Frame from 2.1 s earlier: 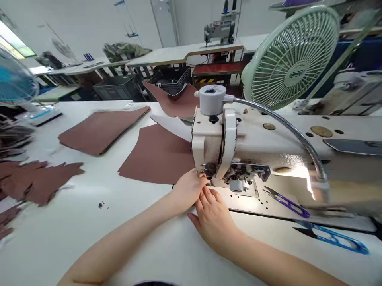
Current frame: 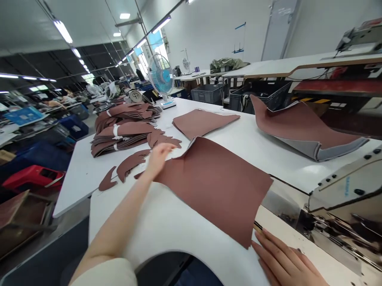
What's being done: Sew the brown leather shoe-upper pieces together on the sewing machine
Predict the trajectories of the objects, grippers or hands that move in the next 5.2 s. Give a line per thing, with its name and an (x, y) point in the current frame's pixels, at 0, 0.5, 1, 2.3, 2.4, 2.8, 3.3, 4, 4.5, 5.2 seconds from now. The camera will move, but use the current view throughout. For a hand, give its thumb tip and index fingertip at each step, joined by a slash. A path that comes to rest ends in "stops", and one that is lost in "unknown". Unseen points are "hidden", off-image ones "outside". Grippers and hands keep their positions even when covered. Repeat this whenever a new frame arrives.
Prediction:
large brown leather panel: (215, 184) (205, 181) (219, 190) (215, 203) (214, 203) (220, 207) (221, 204) (221, 200) (225, 195) (231, 186)
small curved brown leather piece: (131, 163) (133, 156) (274, 215) (287, 231) (287, 231) (289, 235) (292, 232) (297, 228) (299, 229) (299, 224)
left hand: (169, 146)/(175, 149) (135, 146)/(130, 151) (262, 224)/(265, 223) (274, 231)/(300, 242) (273, 232)/(299, 242) (285, 237)/(307, 243) (287, 234)/(310, 243) (278, 223)/(297, 239) (286, 223)/(302, 234) (280, 210)/(300, 229)
right hand: (261, 264)/(249, 240) (261, 221)/(237, 200) (276, 269)/(250, 243) outside/(255, 262) outside/(255, 262) outside/(263, 265) outside/(262, 262) outside/(266, 259) (290, 285)/(278, 259) (296, 280)/(281, 255)

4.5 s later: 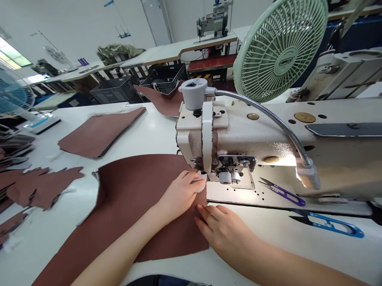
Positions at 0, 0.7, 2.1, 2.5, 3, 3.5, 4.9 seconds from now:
large brown leather panel: (143, 200) (146, 186) (146, 170) (146, 167) (147, 159) (148, 157) (156, 142)
small curved brown leather piece: (200, 184) (200, 180) (198, 176) (196, 175) (176, 150) (176, 142) (189, 128)
left hand: (193, 186)/(204, 185) (187, 179)/(202, 182) (195, 179)/(200, 184) (194, 178)/(199, 182) (195, 176)/(200, 180) (198, 177)/(198, 184) (192, 176)/(198, 175)
right hand: (204, 228)/(197, 216) (205, 222)/(196, 212) (206, 198)/(198, 191) (203, 197)/(196, 187) (194, 203)/(193, 188) (189, 210)/(190, 191) (188, 197)/(189, 178)

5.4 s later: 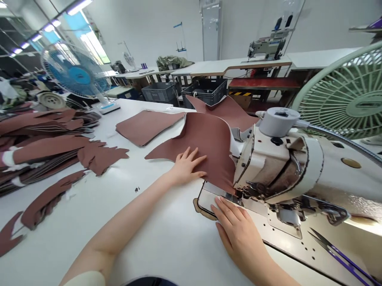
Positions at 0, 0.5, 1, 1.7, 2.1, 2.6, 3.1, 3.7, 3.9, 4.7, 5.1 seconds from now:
large brown leather panel: (203, 145) (227, 126) (226, 108) hidden hidden hidden hidden hidden hidden hidden hidden
large brown leather panel: (146, 126) (146, 126) (146, 125) (176, 205) (169, 205) (172, 216) (174, 233) (177, 228) (178, 227) (183, 228) (184, 224)
triangular gray-backed brown leather piece: (103, 156) (103, 156) (103, 156) (103, 156) (111, 156) (216, 199) (218, 215) (220, 211) (220, 210) (225, 206) (224, 206)
left hand: (206, 175)/(207, 159) (220, 147)/(219, 135) (177, 134)/(173, 122) (147, 182)/(155, 177) (114, 154)/(115, 150) (207, 204)/(217, 205) (216, 223)/(227, 223) (212, 215)/(232, 213) (213, 213)/(233, 211) (219, 208)/(238, 206) (224, 203)/(237, 207)

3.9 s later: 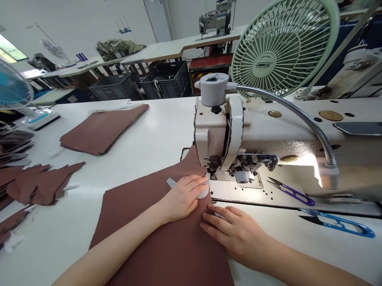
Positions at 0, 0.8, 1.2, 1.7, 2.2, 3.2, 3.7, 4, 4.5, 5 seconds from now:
large brown leather panel: (158, 225) (164, 223) (165, 219) (164, 214) (165, 205) (161, 185) (159, 176) (160, 174) (160, 166) (162, 158)
triangular gray-backed brown leather piece: (200, 191) (204, 186) (203, 186) (205, 185) (206, 177) (203, 171) (175, 132) (169, 139) (168, 139) (172, 128)
left hand: (191, 197)/(208, 188) (196, 191)/(212, 183) (199, 185)/(211, 184) (197, 183)/(210, 185) (202, 175)/(209, 178) (203, 175)/(205, 179) (205, 181)/(208, 184) (204, 182)/(207, 185) (203, 183)/(205, 189) (201, 179)/(204, 188)
right hand: (216, 233)/(202, 224) (221, 225)/(207, 217) (219, 237)/(206, 223) (218, 242)/(210, 227) (219, 233)/(209, 226) (217, 219)/(204, 206) (213, 212)/(202, 196) (212, 204)/(204, 195) (209, 205)/(201, 195) (198, 214)/(196, 194)

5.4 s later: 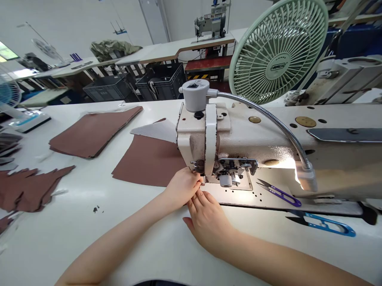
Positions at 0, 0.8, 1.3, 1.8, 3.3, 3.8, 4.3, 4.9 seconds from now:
large brown leather panel: (152, 159) (153, 154) (153, 155) (155, 157) hidden (134, 226) (142, 222) (134, 228)
triangular gray-backed brown leather piece: (161, 130) (163, 131) (163, 129) (161, 132) hidden (85, 195) (82, 199) (77, 205)
small curved brown leather piece: hidden hidden hidden hidden outside (50, 189) (77, 192) (193, 194)
crescent brown leather strip: hidden hidden hidden hidden outside (48, 217) (55, 217) (62, 216)
left hand: (195, 182)/(197, 189) (194, 183)/(197, 185) (193, 184)/(197, 183) (149, 180)/(162, 166) outside (47, 189)/(50, 188) (78, 198)/(88, 177) (182, 206)/(196, 202)
right hand: (182, 217)/(186, 195) (185, 204)/(188, 184) stops

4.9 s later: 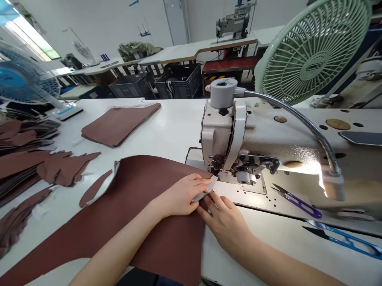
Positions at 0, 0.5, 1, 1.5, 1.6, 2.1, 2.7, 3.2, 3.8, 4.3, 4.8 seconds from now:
large brown leather panel: (149, 211) (153, 207) (158, 205) (159, 200) (157, 202) (155, 198) (159, 186) (160, 178) (161, 169) (163, 162) (159, 158)
triangular gray-backed brown leather piece: (106, 183) (108, 183) (108, 187) (109, 186) (109, 185) (106, 187) (111, 180) (122, 167) (127, 157) (135, 145) (134, 142)
small curved brown leather piece: (205, 189) (203, 191) (207, 188) (207, 185) (207, 188) (210, 180) (209, 181) (209, 178) (210, 174) (212, 176) (189, 151)
crescent brown leather strip: (93, 191) (93, 191) (93, 191) (93, 191) (93, 191) (93, 191) (93, 191) (93, 191) (93, 191) (94, 191) (97, 199)
left hand: (193, 199)/(206, 197) (192, 200)/(211, 194) (200, 194)/(215, 187) (201, 191)/(215, 185) (199, 193)/(214, 189) (199, 188)/(212, 187) (200, 185)/(214, 186) (201, 176)/(214, 181) (207, 173)/(213, 176) (211, 176)/(212, 180) (209, 175)/(212, 181)
right hand: (207, 212)/(200, 205) (207, 215)/(198, 203) (214, 204)/(205, 197) (214, 204)/(206, 195) (212, 213)/(204, 201) (210, 224)/(201, 207) (216, 207)/(207, 195) (217, 212)/(210, 204) (218, 207)/(210, 198) (217, 197)/(207, 189) (216, 192)/(207, 185)

